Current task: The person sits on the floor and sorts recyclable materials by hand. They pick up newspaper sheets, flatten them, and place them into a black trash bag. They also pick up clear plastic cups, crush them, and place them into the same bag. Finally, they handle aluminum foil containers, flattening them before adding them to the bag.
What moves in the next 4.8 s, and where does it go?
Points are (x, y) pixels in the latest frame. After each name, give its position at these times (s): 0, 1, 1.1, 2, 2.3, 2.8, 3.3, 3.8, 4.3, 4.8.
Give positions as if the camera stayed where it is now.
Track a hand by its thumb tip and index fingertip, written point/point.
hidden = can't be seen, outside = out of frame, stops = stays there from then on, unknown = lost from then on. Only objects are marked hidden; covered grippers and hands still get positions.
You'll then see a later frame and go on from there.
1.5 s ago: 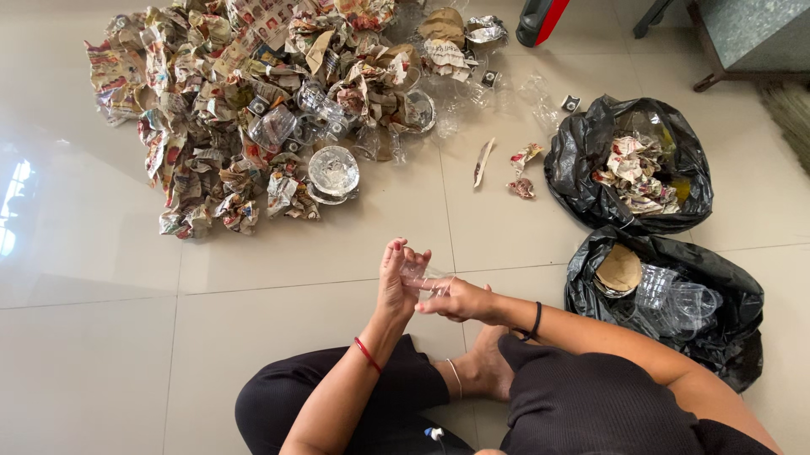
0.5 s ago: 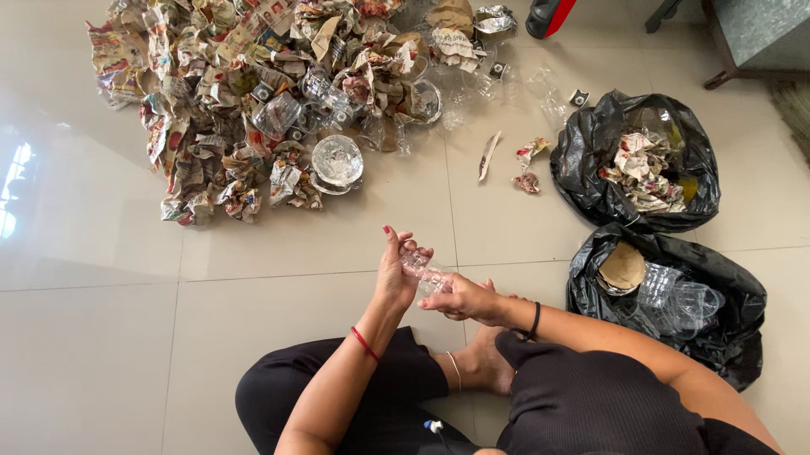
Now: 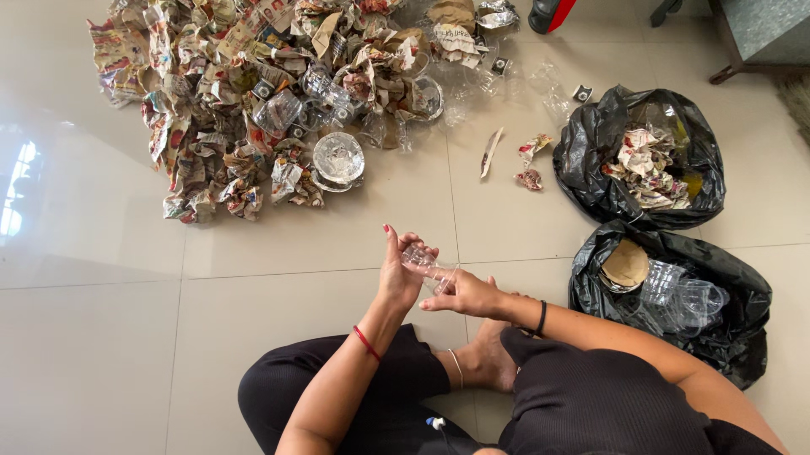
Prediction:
clear plastic cup: (428, 268) (428, 269) (428, 269) (427, 261) (428, 264) (431, 267) (432, 260) (439, 253) (457, 265) (469, 260)
left hand: (384, 227)/(412, 240) (385, 230)/(409, 243) (386, 231)/(410, 243) (386, 231)/(410, 243) (386, 233)/(408, 246) (389, 232)/(414, 243) (388, 235)/(413, 230) (399, 235)/(420, 235) (416, 238)/(445, 241) (438, 237)/(461, 239)
right hand: (424, 307)/(408, 266) (426, 311)/(411, 271) (425, 312)/(411, 272) (432, 285)/(412, 258) (433, 295)/(411, 260) (429, 303)/(423, 276) (436, 287)/(420, 262) (471, 286)/(456, 266) (480, 261)/(473, 227) (484, 248)/(477, 224)

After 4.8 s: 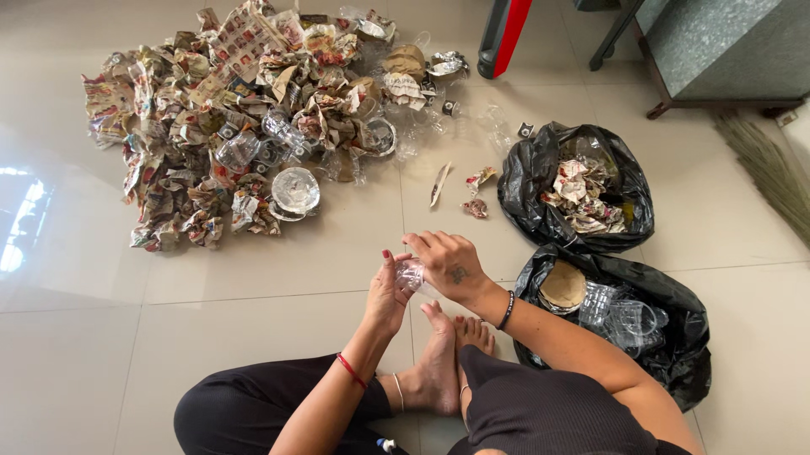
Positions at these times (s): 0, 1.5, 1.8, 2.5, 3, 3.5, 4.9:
clear plastic cup: (409, 274) (387, 275) (389, 278) (389, 281) (382, 283) (384, 287) (635, 322)
left hand: (383, 254)/(408, 256) (356, 263)/(383, 258) (358, 261)/(380, 259) (357, 261)/(378, 261) (343, 261)/(367, 257) (340, 262)/(370, 262) (425, 270)/(427, 270)
right hand: (418, 261)/(409, 239) (407, 310)/(393, 289) (406, 298)/(386, 284) (392, 310)/(373, 286) (401, 321)/(395, 307) (407, 311)/(402, 296) (613, 342)/(612, 327)

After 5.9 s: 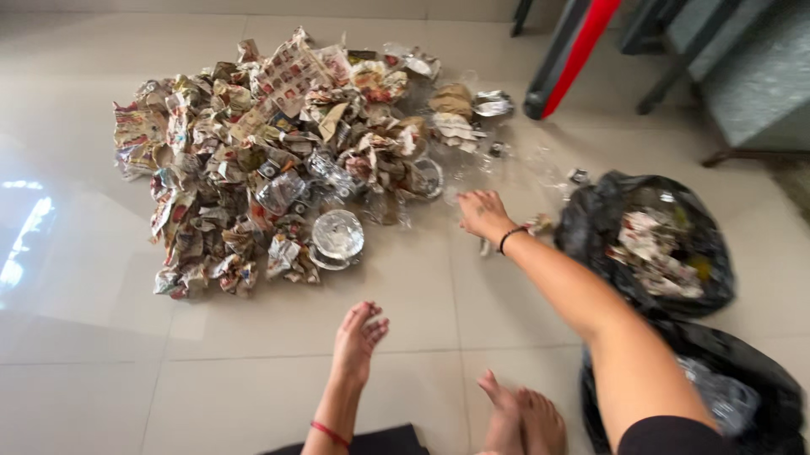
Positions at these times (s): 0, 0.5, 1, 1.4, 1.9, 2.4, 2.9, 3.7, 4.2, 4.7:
clear plastic cup: (456, 193) (449, 248) (443, 321) (436, 331) (432, 337) (421, 352) (429, 355) (444, 361) (443, 362) (429, 355)
left hand: (363, 307)/(371, 306) (390, 297)/(399, 292) (424, 315)/(423, 296) (413, 320)/(420, 309) (411, 326)/(421, 305) (392, 316)/(409, 311) (402, 319)/(420, 315) (421, 326)/(431, 328) (416, 324)/(424, 326) (396, 318)/(402, 316)
right hand: (460, 225)/(457, 196) (448, 255)/(452, 253) (440, 336)/(450, 327) (455, 346)/(456, 338) (434, 368)/(440, 343) (419, 391)/(422, 371) (438, 364)/(440, 352) (451, 355)/(457, 345) (453, 354)/(458, 348) (415, 388)/(430, 364)

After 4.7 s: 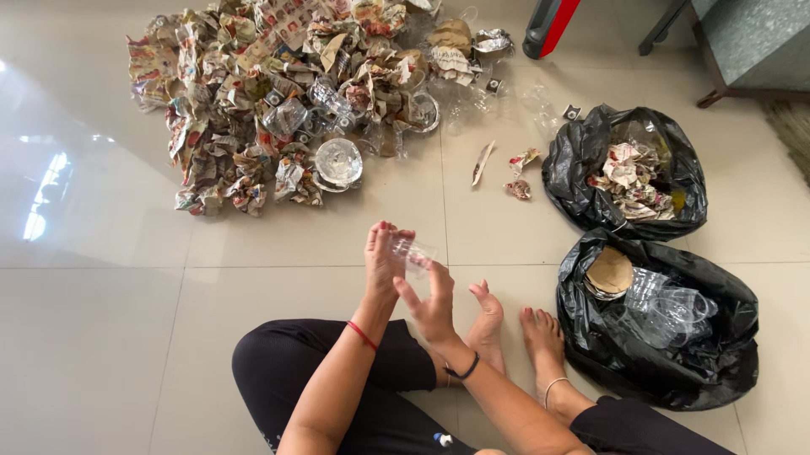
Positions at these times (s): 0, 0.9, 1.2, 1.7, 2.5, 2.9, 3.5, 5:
clear plastic cup: (413, 253) (417, 255) (420, 259) (420, 260) (426, 260) (429, 256) (446, 257) (622, 290)
left hand: (383, 223)/(389, 224) (393, 236)/(387, 203) (393, 228)/(406, 209) (391, 237)/(402, 211) (407, 230)/(407, 220) (401, 226)/(400, 216) (429, 236)/(421, 216) (359, 216)/(360, 204)
right hand: (402, 281)/(415, 261) (419, 278)/(411, 258) (414, 274)/(402, 250) (422, 279)/(408, 250) (455, 251)/(419, 247) (455, 257)/(426, 248) (452, 248)/(430, 246) (613, 291)/(626, 289)

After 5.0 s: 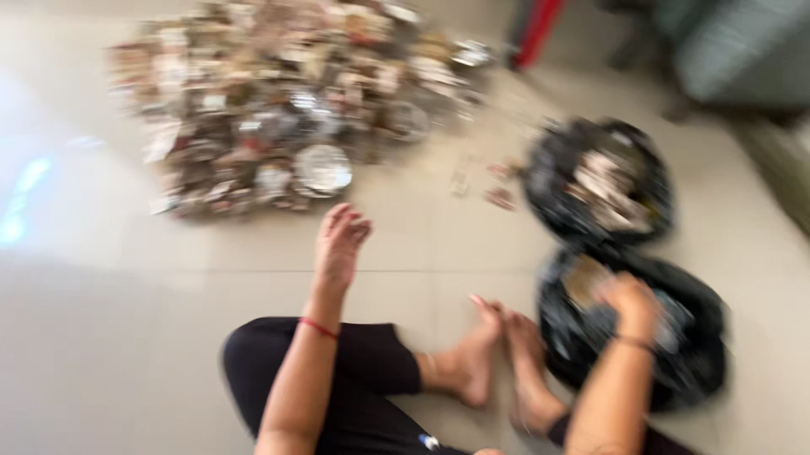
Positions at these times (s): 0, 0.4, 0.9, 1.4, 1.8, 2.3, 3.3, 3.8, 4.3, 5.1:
clear plastic cup: (605, 291) (602, 297) (597, 308) stops
round aluminum foil bowl: (323, 168) (323, 168) (323, 168) (318, 166) (348, 188) (402, 231) (405, 250) (409, 238) (409, 232) (407, 243)
left hand: (346, 219)/(346, 207) (286, 210)/(290, 203) (272, 208)/(274, 203) (283, 196)/(290, 192) (300, 189)/(296, 183) (394, 233)/(392, 218) (401, 235)/(400, 228) (401, 238)/(397, 224) (400, 238)/(397, 222) (399, 238)/(403, 229)
right hand: (596, 292)/(609, 290) (577, 201)/(598, 192) (370, 156)/(374, 152) (337, 170)/(351, 171) (374, 195)/(377, 196) (415, 224)/(421, 220) (417, 234)/(422, 213) (422, 234)/(430, 226) (415, 241)/(430, 222) (415, 241)/(425, 230)

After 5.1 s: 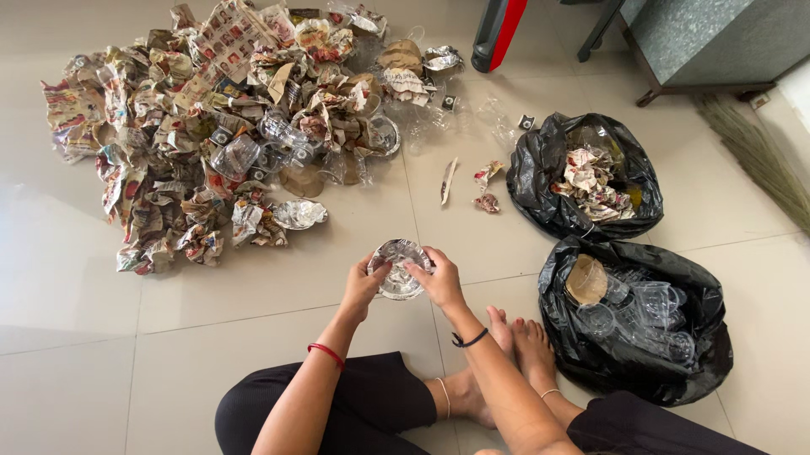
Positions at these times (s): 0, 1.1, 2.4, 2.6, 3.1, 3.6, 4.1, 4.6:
round aluminum foil bowl: (400, 269) (401, 278) (441, 270) stops
round aluminum foil bowl: (300, 215) (300, 215) (311, 214) (352, 220) (400, 267) (403, 277) (397, 270) (389, 297)
left hand: (390, 264)/(393, 253) (388, 267)/(384, 260) (329, 247)/(313, 227) (365, 260)/(351, 239) (369, 264)/(358, 252) (391, 277)/(389, 266) (387, 270)/(383, 257) (378, 282)/(373, 273)
right hand: (407, 265)/(415, 253) (405, 268)/(412, 257) (506, 129)/(493, 119) (419, 231)/(418, 221) (407, 265)/(411, 259) (402, 269)/(412, 253) (403, 263)/(414, 241) (394, 284)/(394, 268)

